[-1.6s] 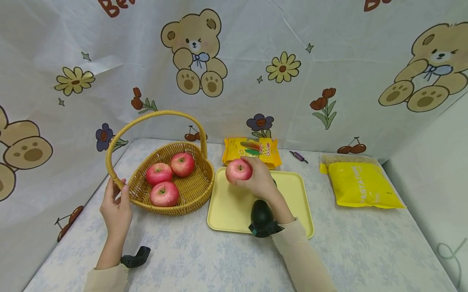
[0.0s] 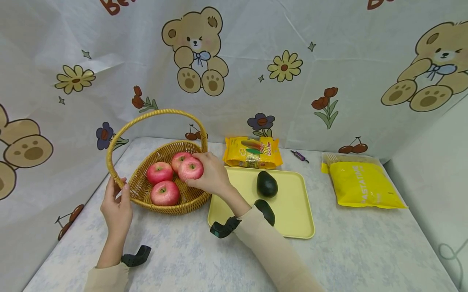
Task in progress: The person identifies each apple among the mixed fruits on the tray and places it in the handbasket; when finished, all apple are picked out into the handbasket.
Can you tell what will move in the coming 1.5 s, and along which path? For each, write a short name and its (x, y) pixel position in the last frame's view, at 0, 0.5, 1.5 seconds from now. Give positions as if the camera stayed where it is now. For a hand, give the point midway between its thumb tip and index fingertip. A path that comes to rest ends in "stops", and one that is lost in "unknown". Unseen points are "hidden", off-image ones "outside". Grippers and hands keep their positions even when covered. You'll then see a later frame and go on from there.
red apple: (191, 170) (186, 177) (186, 182)
right hand: (192, 168) (188, 175) (188, 180)

